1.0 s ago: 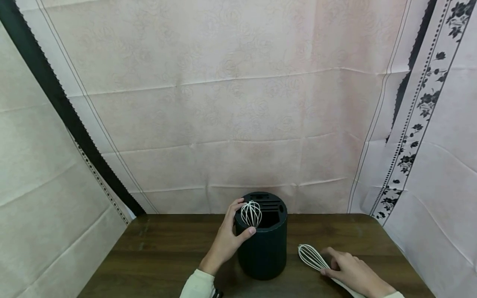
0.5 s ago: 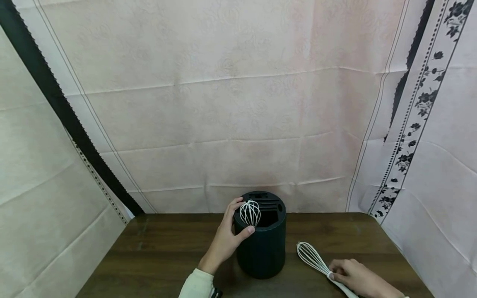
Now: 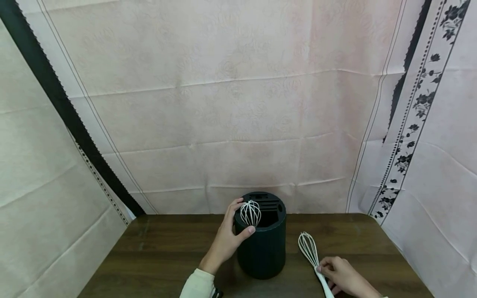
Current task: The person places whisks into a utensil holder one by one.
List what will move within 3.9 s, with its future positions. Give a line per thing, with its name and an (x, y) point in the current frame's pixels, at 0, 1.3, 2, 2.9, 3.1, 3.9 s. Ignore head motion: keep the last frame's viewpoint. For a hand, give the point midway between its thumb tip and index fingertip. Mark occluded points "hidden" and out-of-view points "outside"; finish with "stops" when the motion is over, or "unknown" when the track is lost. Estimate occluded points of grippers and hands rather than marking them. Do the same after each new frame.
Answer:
white whisk: (317, 268) (304, 253) (302, 239) (300, 217) (297, 210) (283, 186)
right hand: (315, 270) (300, 253) (299, 235) (297, 209) (293, 203) (279, 182)

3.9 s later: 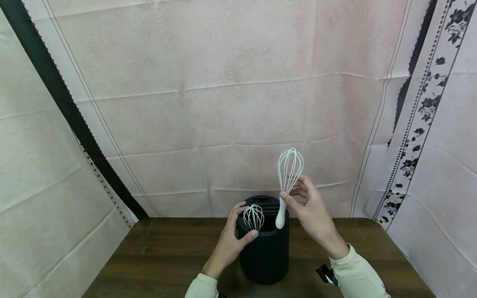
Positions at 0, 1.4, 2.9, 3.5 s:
white whisk: (286, 190) (279, 208) (272, 219) (272, 219)
right hand: (282, 185) (274, 194) (272, 211) (288, 216)

